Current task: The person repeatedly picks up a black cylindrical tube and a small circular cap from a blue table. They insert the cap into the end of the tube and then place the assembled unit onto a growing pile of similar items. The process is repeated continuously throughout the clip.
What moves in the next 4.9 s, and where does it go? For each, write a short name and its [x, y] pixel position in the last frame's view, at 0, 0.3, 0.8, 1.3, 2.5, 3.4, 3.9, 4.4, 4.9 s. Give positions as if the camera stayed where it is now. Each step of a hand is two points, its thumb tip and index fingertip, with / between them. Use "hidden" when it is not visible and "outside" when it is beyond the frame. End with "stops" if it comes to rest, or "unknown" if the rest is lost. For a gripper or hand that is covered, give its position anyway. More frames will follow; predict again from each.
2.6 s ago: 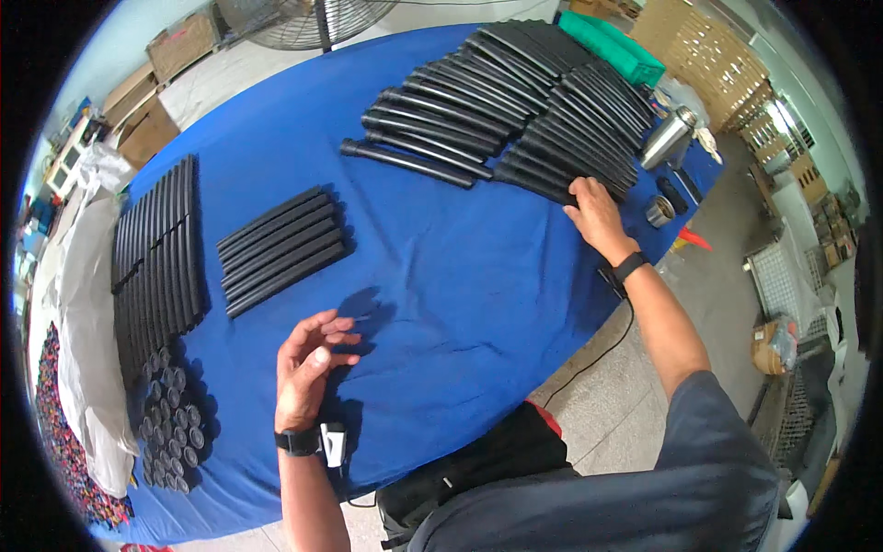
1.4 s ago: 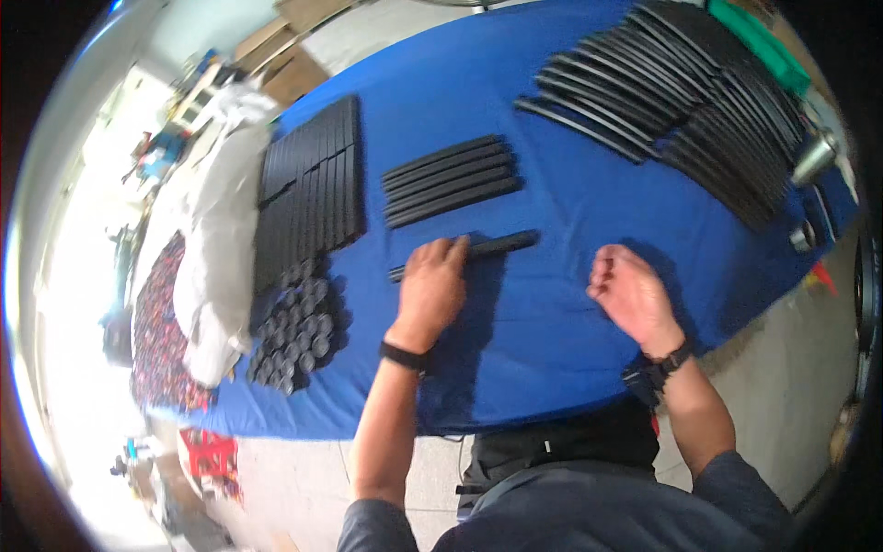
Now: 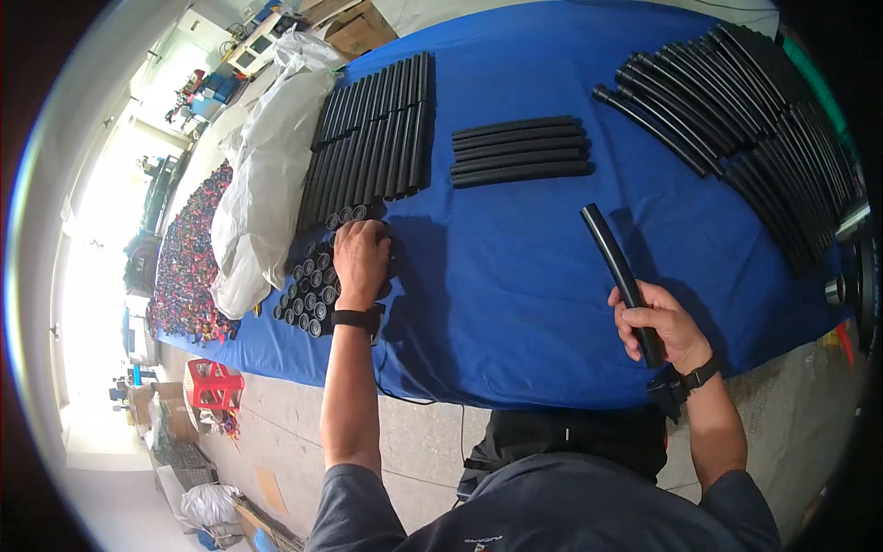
black cylindrical tube: [625, 283] [626, 282] [643, 294] [630, 305] [620, 285] [642, 300] [642, 299] [635, 297] [657, 270]
small black round cap: hidden [444, 219] [590, 274] [593, 294] [602, 317] [597, 327] [596, 326] [593, 321] [600, 259]
left hand: [384, 240]/[379, 223] [438, 223]/[445, 194] [609, 295]/[633, 262] [610, 327]/[641, 286] [633, 306]/[651, 278] [628, 314]/[657, 285] [626, 309]/[654, 283] [625, 299]/[652, 275] [582, 241]/[601, 229]
right hand: [625, 312]/[615, 303] [626, 312]/[615, 302] [659, 333]/[669, 305] [657, 331]/[663, 301] [672, 308]/[671, 323] [676, 338]/[678, 306] [671, 323]/[675, 300] [673, 322]/[668, 315] [675, 288]/[659, 278]

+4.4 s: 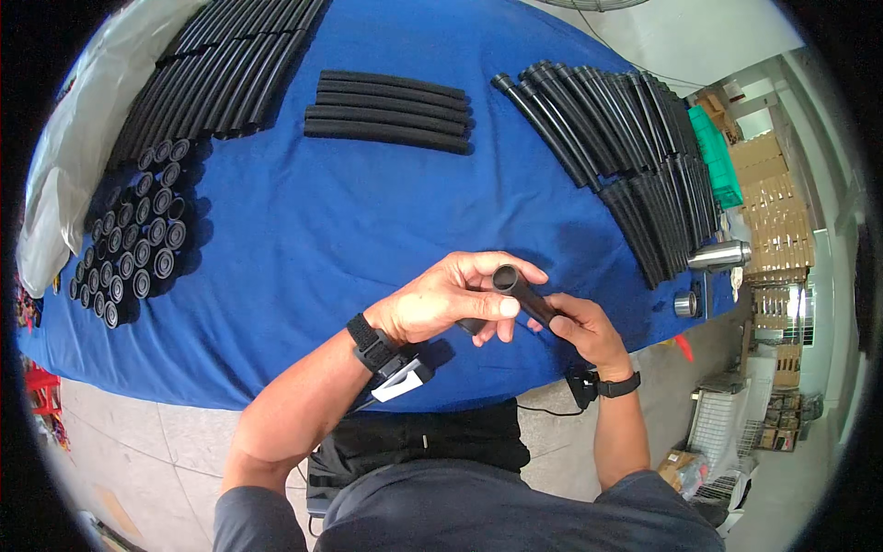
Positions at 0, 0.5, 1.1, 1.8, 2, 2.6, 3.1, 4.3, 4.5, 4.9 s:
black cylindrical tube: [531, 299] [539, 271] [538, 275] [531, 284] [460, 308] [442, 301] [440, 301] [424, 289] [435, 285] [418, 288]
small black round cap: [472, 323] [480, 250] [489, 255] [429, 208] [399, 207] [396, 209] [395, 214] [367, 221] [371, 223] [359, 217]
left hand: [519, 301]/[543, 277] [463, 227]/[486, 217] [470, 224]/[504, 229] [406, 174]/[441, 182] [386, 164]/[406, 187] [366, 163]/[403, 192] [369, 171]/[403, 198] [331, 161]/[378, 184] [341, 155]/[377, 180] [335, 158]/[362, 190]
right hand: [549, 325]/[535, 315] [549, 290]/[525, 277] [546, 293]/[523, 280] [546, 311]/[514, 292] [488, 333]/[451, 324] [470, 329]/[434, 329] [457, 335]/[439, 338] [448, 352]/[457, 297] [459, 341]/[469, 301] [449, 349]/[459, 309]

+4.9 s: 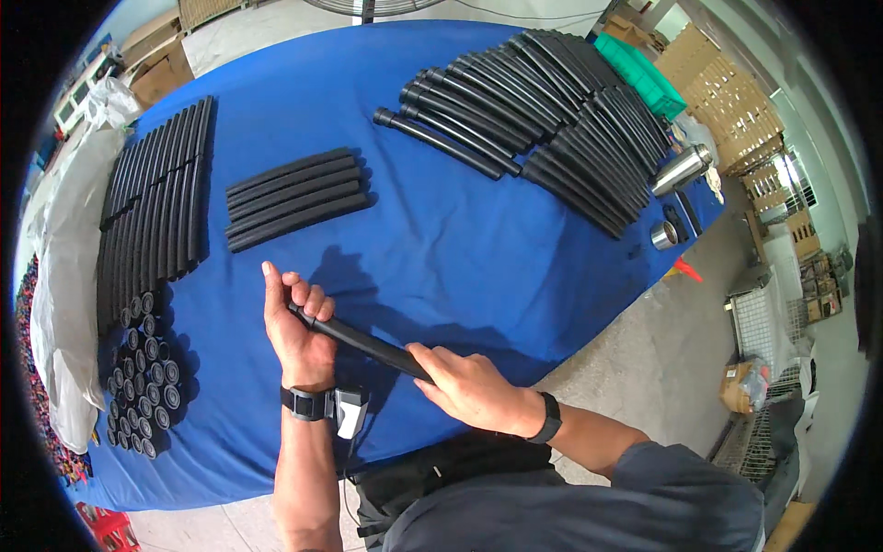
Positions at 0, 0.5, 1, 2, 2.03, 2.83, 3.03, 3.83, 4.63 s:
black cylindrical tube: [368, 345] [383, 362] [422, 327] [420, 331] [421, 329] [419, 322] [427, 340] [402, 339] [406, 335]
small black round cap: [297, 306] [314, 307] [349, 261] [353, 263] [356, 259] [357, 261] [358, 264] [329, 291] [342, 287]
left hand: [258, 267]/[288, 284] [258, 265]/[292, 287] [350, 251]/[356, 265] [353, 254]/[356, 260] [354, 254]/[357, 259] [359, 254]/[360, 260] [356, 259]/[362, 263] [350, 266]/[353, 269] [364, 275]/[364, 273]
right hand: [422, 384]/[414, 348] [432, 397]/[395, 395] [470, 336]/[437, 341] [461, 356]/[441, 358] [462, 356]/[443, 360] [460, 351]/[447, 356] [463, 353]/[436, 381] [442, 366]/[436, 368] [434, 361]/[434, 354]

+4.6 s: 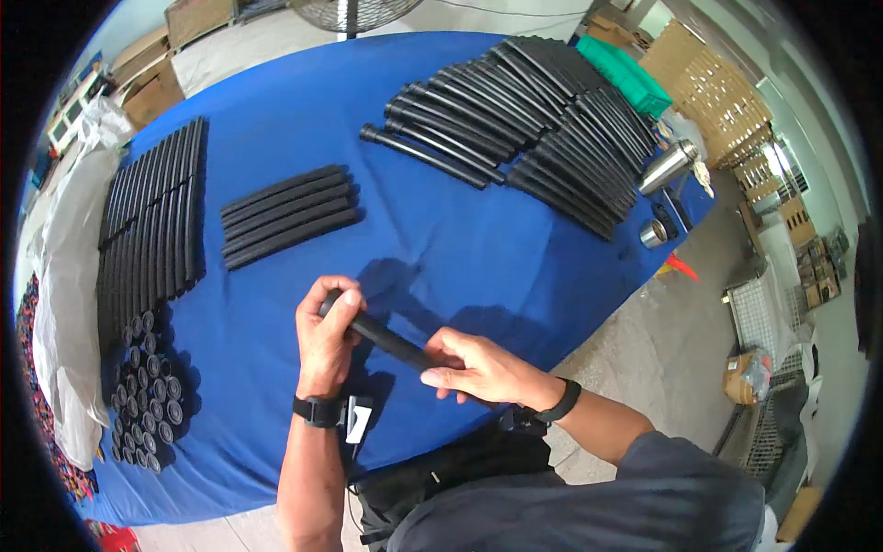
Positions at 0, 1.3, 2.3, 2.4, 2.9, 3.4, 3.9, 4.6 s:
black cylindrical tube: [397, 346] [547, 198] [554, 209] stops
small black round cap: [334, 302] [511, 180] stops
black cylindrical tube: [291, 239] [291, 239] [291, 239] [291, 239] [305, 270] [363, 286] [392, 250] [393, 255]
left hand: [353, 290]/[354, 289] [367, 300]/[374, 274] [345, 282]/[343, 277] [333, 280]/[328, 275] [295, 291]/[301, 251] [367, 302]/[394, 274] [160, 316]/[144, 307] [155, 324]/[141, 314]
right hand: [425, 370]/[425, 364] [579, 199]/[581, 178] [439, 209]/[423, 213] [438, 211]/[422, 215] [437, 214]/[421, 216] [402, 310]/[375, 299] [403, 274]/[387, 273] [403, 278]/[389, 277]

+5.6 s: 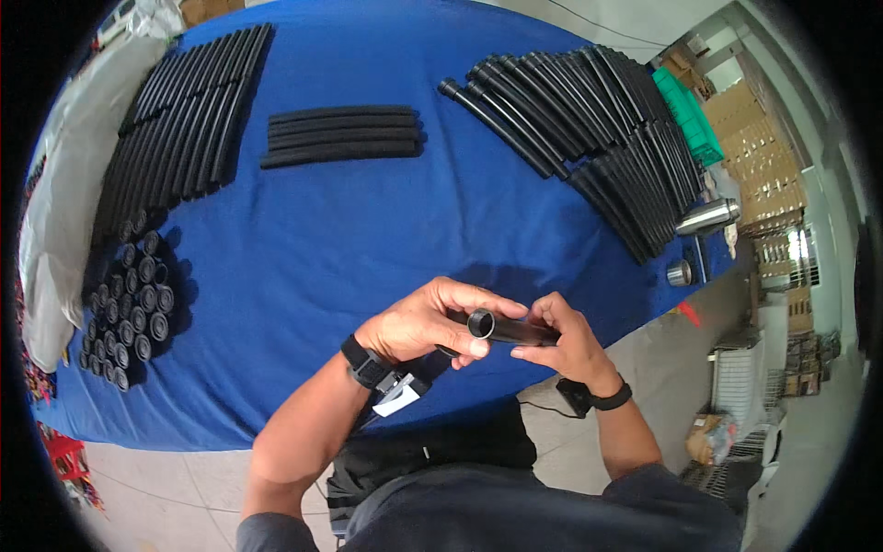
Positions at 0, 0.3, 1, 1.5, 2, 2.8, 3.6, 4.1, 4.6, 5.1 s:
black cylindrical tube: [515, 330] [510, 323] [541, 291] [500, 302] [507, 298] [513, 306] [510, 298] [509, 294] [490, 266] [496, 269]
small black round cap: [450, 346] [445, 346] [444, 332] [458, 335] [456, 335] [453, 339] [457, 337] [449, 332] [413, 243] [439, 253]
left hand: [485, 350]/[520, 311] [482, 352]/[515, 309] [485, 309]/[503, 305] [502, 329]/[521, 284] [499, 326]/[517, 291] [497, 331]/[520, 295] [501, 333]/[523, 291] [492, 320]/[511, 282] [389, 221]/[408, 211] [416, 221]/[452, 224]
right hand: [515, 354]/[531, 318] [522, 346]/[530, 317] [529, 311]/[537, 283] [533, 286]/[520, 297] [516, 310]/[531, 277] [530, 321]/[527, 297] [532, 302]/[529, 271] [526, 308]/[524, 285] [503, 272]/[474, 278] [515, 272]/[483, 279]

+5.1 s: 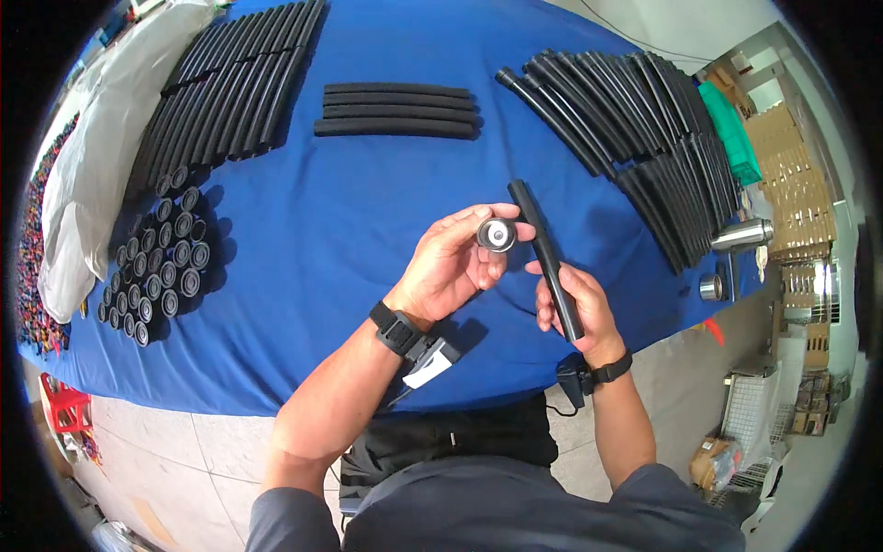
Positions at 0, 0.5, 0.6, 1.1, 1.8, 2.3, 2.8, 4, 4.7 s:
black cylindrical tube: [548, 258] [543, 260] [544, 260] [500, 300] [471, 296] [466, 294] [485, 284] [469, 279] [487, 294]
small black round cap: [497, 235] [500, 260] [497, 265] [423, 201] [424, 211] [424, 212] [435, 207] [419, 213] [419, 200]
left hand: [477, 200]/[512, 208] [486, 213]/[525, 235] [488, 214]/[528, 241] [410, 164]/[420, 183] [380, 162]/[431, 192] [398, 165]/[426, 199] [371, 165]/[443, 170] [367, 155]/[417, 166] [442, 183]/[441, 186]
right hand: [565, 264]/[532, 267] [560, 268]/[531, 270] [560, 267]/[532, 271] [524, 316]/[484, 313] [499, 318]/[463, 325] [488, 323]/[471, 329] [494, 324]/[500, 299] [485, 328]/[500, 287] [527, 305]/[489, 307]

